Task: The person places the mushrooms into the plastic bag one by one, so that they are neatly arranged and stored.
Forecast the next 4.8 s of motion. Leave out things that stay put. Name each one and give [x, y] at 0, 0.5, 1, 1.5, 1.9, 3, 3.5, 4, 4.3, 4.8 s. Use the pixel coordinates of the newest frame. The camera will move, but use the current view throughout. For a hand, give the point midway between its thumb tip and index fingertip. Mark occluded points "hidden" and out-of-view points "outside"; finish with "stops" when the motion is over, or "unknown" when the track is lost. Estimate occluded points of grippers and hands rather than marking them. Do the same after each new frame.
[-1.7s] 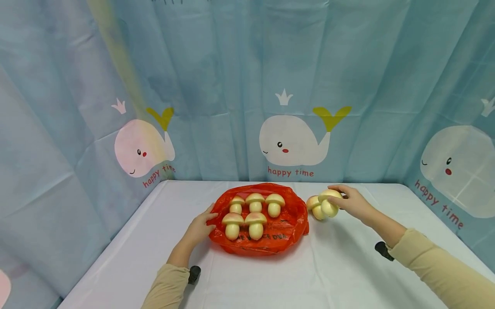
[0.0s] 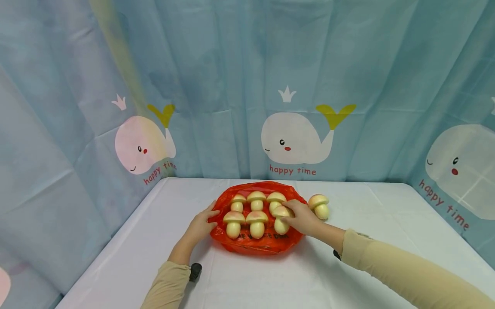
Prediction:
cream toy mushroom: [319, 206] [319, 206] [319, 206] [319, 206] [319, 206] [321, 208] [319, 201] [303, 197] [296, 204] [292, 212]
right hand: [278, 213] [274, 217] [274, 216] [292, 204] [308, 199] [313, 204] [312, 194] [298, 191] [288, 200] [284, 208]

